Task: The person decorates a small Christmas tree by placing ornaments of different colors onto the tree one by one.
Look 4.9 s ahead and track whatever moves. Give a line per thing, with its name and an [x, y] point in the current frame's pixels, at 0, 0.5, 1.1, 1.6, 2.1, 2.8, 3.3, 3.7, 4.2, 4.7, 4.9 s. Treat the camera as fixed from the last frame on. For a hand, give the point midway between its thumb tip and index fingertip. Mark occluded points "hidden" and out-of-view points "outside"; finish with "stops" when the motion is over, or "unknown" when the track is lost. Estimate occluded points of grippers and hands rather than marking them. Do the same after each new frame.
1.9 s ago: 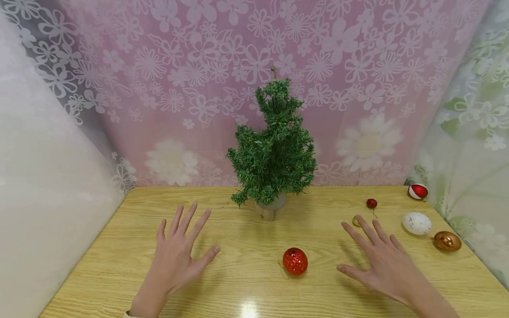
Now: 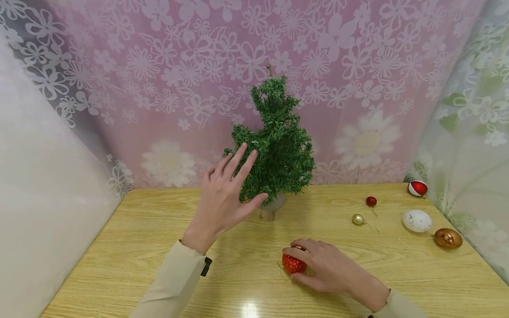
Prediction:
large red textured ball ornament: [294, 260] [300, 257] [311, 241] [325, 226] [329, 218] [328, 209] [328, 205] [329, 205] [328, 204] [320, 209] [318, 210]
left hand: [267, 174] [269, 170] [268, 170] [269, 173] [268, 173] [266, 172] [264, 172] [266, 173] [274, 190] [297, 216] [297, 216]
right hand: [292, 263] [298, 260] [311, 243] [324, 228] [333, 221] [333, 213] [333, 209] [333, 208] [329, 206] [326, 210] [322, 212]

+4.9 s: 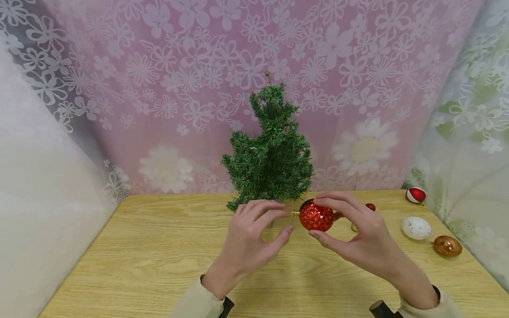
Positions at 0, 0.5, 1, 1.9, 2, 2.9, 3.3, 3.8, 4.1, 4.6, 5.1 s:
large red textured ball ornament: [317, 216] [318, 220] [319, 229] [317, 235] [313, 237] [288, 222] [286, 204] [284, 186] [281, 176] [279, 166] [279, 168]
left hand: [296, 222] [285, 219] [284, 218] [290, 223] [289, 223] [282, 204] [282, 187] [281, 166] [278, 155] [278, 143] [277, 147]
right hand: [321, 218] [317, 222] [314, 227] [301, 230] [301, 228] [299, 206] [300, 188] [300, 167] [298, 156] [293, 143] [290, 148]

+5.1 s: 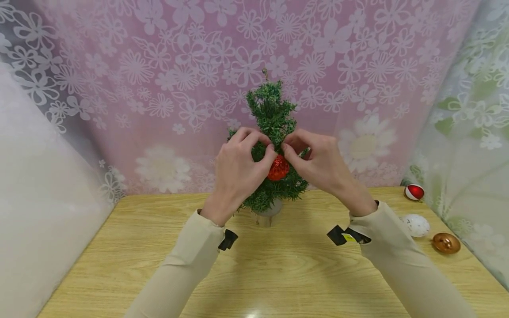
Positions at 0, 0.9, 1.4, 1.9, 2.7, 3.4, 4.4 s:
large red textured ball ornament: [277, 168] [279, 173] [275, 175] [264, 177] [259, 178] [253, 176] [239, 172]
small gold ball ornament: [356, 225] [356, 225] [356, 225] [356, 225] [356, 225] [362, 224] [361, 212]
left hand: [275, 146] [287, 142] [282, 144] [270, 146] [267, 155] [261, 158] [252, 155]
right hand: [288, 147] [349, 167] [354, 192] [349, 214] [355, 222] [359, 227] [364, 216]

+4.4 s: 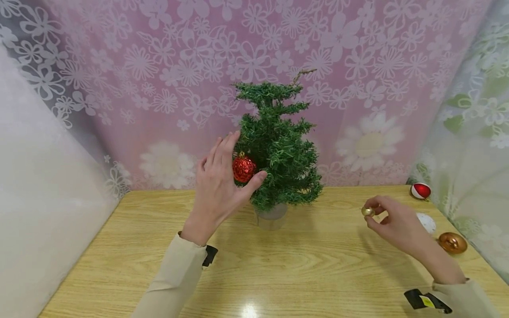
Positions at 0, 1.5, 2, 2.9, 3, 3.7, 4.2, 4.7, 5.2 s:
small gold ball ornament: [367, 211] [352, 206] [344, 209] [320, 229] [321, 229] [331, 237] [330, 241] [304, 241] [293, 228]
left hand: [257, 152] [249, 155] [279, 197] [310, 234] [309, 234] [297, 232] [301, 236] [295, 233] [287, 218]
right hand: [369, 215] [359, 212] [353, 215] [329, 234] [328, 235] [323, 243] [317, 242] [317, 233] [311, 221]

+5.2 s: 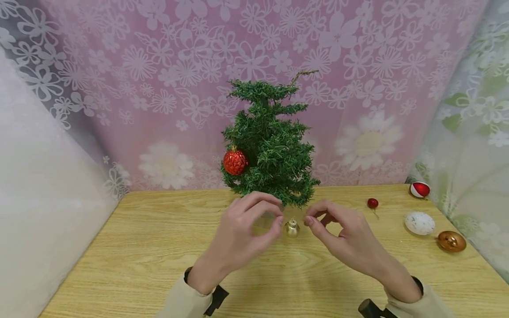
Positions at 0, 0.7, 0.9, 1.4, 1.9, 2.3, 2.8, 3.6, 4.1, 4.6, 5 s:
small gold ball ornament: [292, 228] [285, 197] [282, 187] [266, 179] [268, 182] [268, 186] [270, 178] [272, 180] [271, 184] stops
left hand: [287, 218] [282, 182] [276, 172] [261, 163] [262, 166] [265, 167] [263, 162] [263, 162] [265, 162] stops
right hand: [310, 221] [306, 184] [301, 176] [281, 167] [278, 166] [279, 171] [282, 165] [282, 165] [287, 176] [316, 183] [332, 186]

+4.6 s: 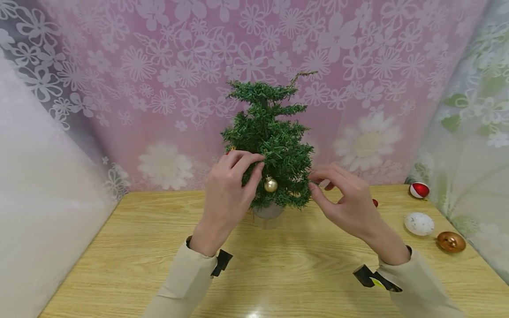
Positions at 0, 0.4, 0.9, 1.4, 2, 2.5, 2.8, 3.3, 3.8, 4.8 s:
large red textured ball ornament: [235, 163] [235, 163] [232, 159] [230, 156] [228, 153] [228, 152] [229, 151] stops
small gold ball ornament: [270, 185] [269, 186] [265, 186] [260, 186] [249, 186] [245, 184] [244, 184] stops
white speckled ball ornament: [419, 223] [419, 223] [419, 223] [419, 223] [419, 223] [419, 223] [419, 223] [416, 220] [412, 221] [391, 212]
left hand: [269, 162] [267, 163] [262, 164] [255, 164] [245, 161] [241, 159] [240, 158] [238, 156] [238, 157] [241, 154]
right hand: [315, 184] [331, 186] [352, 184] [367, 186] [382, 199] [394, 205] [403, 208] [409, 214] [409, 220] [389, 212]

